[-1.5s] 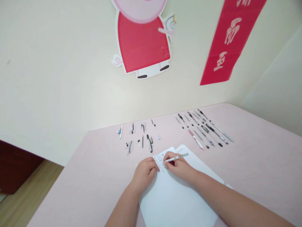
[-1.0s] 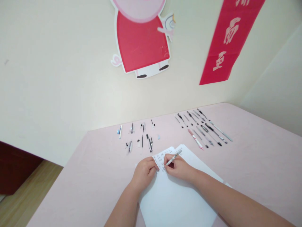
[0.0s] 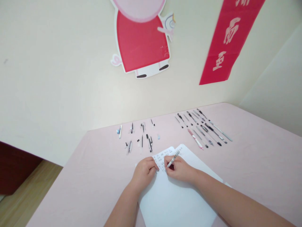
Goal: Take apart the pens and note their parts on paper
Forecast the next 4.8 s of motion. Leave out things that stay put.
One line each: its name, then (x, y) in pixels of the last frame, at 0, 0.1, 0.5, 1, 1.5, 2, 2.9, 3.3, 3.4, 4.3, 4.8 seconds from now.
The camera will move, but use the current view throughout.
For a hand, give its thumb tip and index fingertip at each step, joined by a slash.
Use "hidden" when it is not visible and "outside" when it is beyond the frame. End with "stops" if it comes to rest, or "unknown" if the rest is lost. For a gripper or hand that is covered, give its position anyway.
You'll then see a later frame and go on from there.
white gel pen: (173, 160) (173, 160) (173, 159) (176, 163) (174, 161) (167, 141) (158, 151) (154, 163) (153, 163) (162, 143) (160, 145)
pale blue pen cap: (159, 137) (159, 137) (159, 137) (159, 137) (159, 137) (159, 137) hidden hidden hidden (147, 154) (147, 155)
left hand: (153, 168)/(160, 172) (153, 168)/(160, 172) (152, 168)/(160, 172) (153, 168)/(160, 172) (153, 168)/(160, 172) (152, 169)/(159, 172) (148, 154)/(150, 151) (149, 153)/(149, 152) (148, 153)/(149, 152) (148, 156)/(149, 153) (149, 156)/(150, 154)
right hand: (169, 169)/(167, 170) (169, 168)/(167, 170) (168, 167)/(167, 168) (164, 158)/(160, 161) (164, 158)/(160, 157) (163, 139)/(159, 135) (154, 148)/(151, 140) (150, 157)/(144, 149) (150, 158)/(143, 149) (153, 147)/(153, 149) (151, 148)/(152, 150)

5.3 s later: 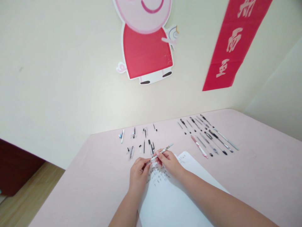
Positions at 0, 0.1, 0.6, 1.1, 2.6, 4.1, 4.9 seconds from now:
white gel pen: (161, 153) (162, 153) (161, 152) (160, 152) (172, 141) (178, 128) (178, 128)
right hand: (156, 152)/(154, 158) (156, 152)/(154, 158) (156, 152)/(153, 157) (166, 146)/(165, 148) (181, 144)/(179, 146) (167, 152)/(168, 153) (168, 152)/(166, 151)

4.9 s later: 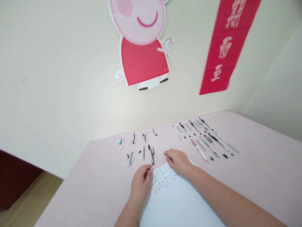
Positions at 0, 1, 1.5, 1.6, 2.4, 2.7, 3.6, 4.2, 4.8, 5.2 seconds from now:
black ink refill: (154, 132) (154, 131) (157, 134) (158, 135) (164, 142) (164, 143) (162, 148) stops
clear pen barrel: hidden hidden hidden hidden (159, 149) (158, 149) (150, 165) (138, 166) stops
left hand: (151, 170)/(153, 167) (151, 171)/(153, 169) (151, 171)/(153, 168) (151, 171)/(153, 169) (151, 171)/(153, 168) (151, 171)/(153, 168) (147, 165)/(149, 164) (145, 163)/(145, 163) stops
right hand: (168, 158)/(166, 157) (152, 140)/(152, 133) (158, 141)/(154, 138) (160, 143)/(156, 140) (166, 154)/(165, 153) (166, 154)/(166, 153) (157, 167)/(154, 166) (164, 154)/(162, 155) (174, 153)/(171, 155) (172, 154)/(172, 155)

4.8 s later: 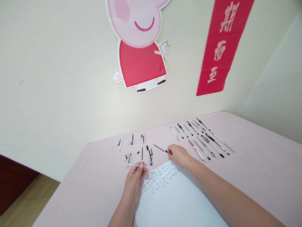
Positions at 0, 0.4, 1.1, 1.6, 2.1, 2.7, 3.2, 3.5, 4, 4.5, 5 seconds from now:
black ink refill: (159, 148) (159, 149) (152, 155) (152, 162) (146, 164) (142, 168) (142, 167) (142, 167) stops
small black pen end cap: (166, 151) (166, 151) (166, 151) (166, 151) (166, 151) (166, 151) (166, 151) (166, 151) (166, 151) (163, 149) (157, 159)
left hand: (143, 164)/(143, 163) (143, 164)/(142, 163) (135, 162)/(134, 164) (133, 162)/(132, 165) (143, 164)/(142, 163) (147, 167)/(146, 165) (146, 167)/(145, 165) (145, 167)/(146, 165) (145, 167)/(145, 165) (143, 166)/(143, 163) (142, 166)/(142, 162)
right hand: (171, 154)/(169, 155) (170, 154)/(170, 155) (169, 162)/(167, 164) (170, 165)/(169, 168) (163, 163)/(163, 165) (157, 167)/(160, 167) (162, 150)/(164, 154) (169, 149)/(166, 148) (168, 152)/(165, 152) (165, 150)/(160, 150) (156, 160)/(156, 158)

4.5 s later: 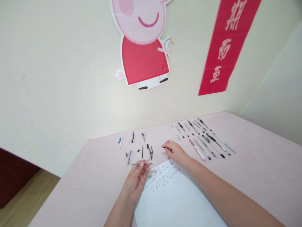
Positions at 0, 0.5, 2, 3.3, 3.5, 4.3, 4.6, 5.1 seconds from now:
small black pen end cap: (164, 148) (157, 157) (155, 158) stops
right hand: (165, 149)/(161, 148) (157, 158)/(156, 157) (156, 162)/(155, 161) (155, 159)/(156, 164) (154, 158)/(157, 166) (156, 162)/(155, 162) stops

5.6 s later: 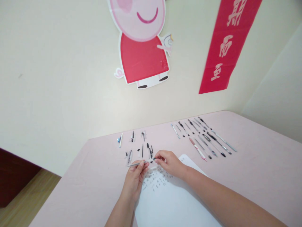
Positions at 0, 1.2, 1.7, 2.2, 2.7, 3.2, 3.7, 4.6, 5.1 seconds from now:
right hand: (156, 160)/(155, 161) (155, 160)/(156, 163) (156, 159)/(157, 162) (157, 161)/(156, 162) (156, 161)/(157, 164) (156, 156)/(159, 166) (155, 158)/(159, 164) (155, 160)/(156, 162) (156, 158)/(158, 165)

